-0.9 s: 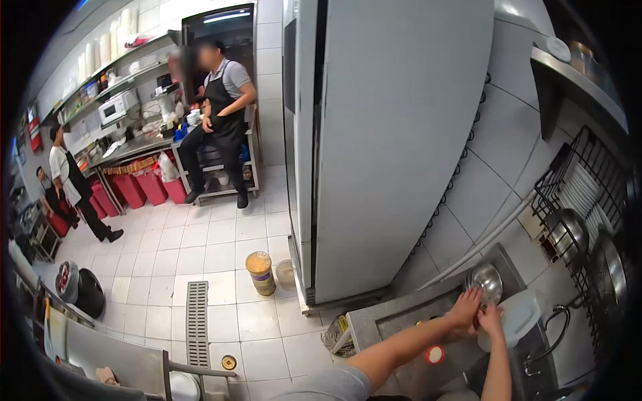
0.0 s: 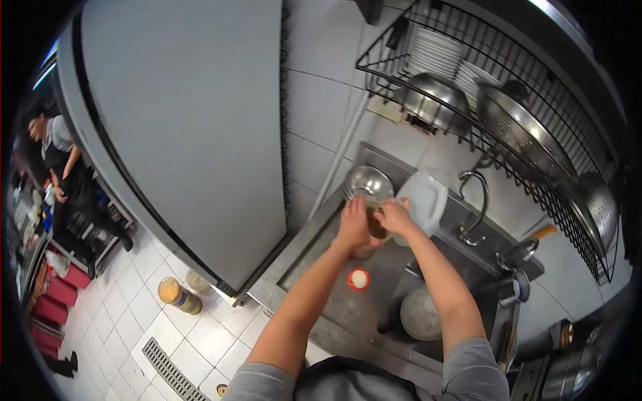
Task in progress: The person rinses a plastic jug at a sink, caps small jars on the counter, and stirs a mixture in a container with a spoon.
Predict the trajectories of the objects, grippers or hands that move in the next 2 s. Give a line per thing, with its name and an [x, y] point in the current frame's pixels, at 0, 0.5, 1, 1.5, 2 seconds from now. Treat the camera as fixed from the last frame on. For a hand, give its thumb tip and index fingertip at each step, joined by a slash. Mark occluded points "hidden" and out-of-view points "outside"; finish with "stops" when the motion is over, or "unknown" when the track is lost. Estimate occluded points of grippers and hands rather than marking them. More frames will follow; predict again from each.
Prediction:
metal spoon: hidden hidden [380, 210] [370, 216] [376, 230]
left hand: [378, 243]/[362, 196] [378, 234]/[351, 190] [279, 254]/[260, 233] [245, 304]/[231, 285] [247, 313]/[235, 296]
right hand: [376, 216]/[379, 216] [377, 217]/[379, 219] [403, 198]/[399, 202] [374, 218]/[374, 218] [378, 229]/[376, 233]

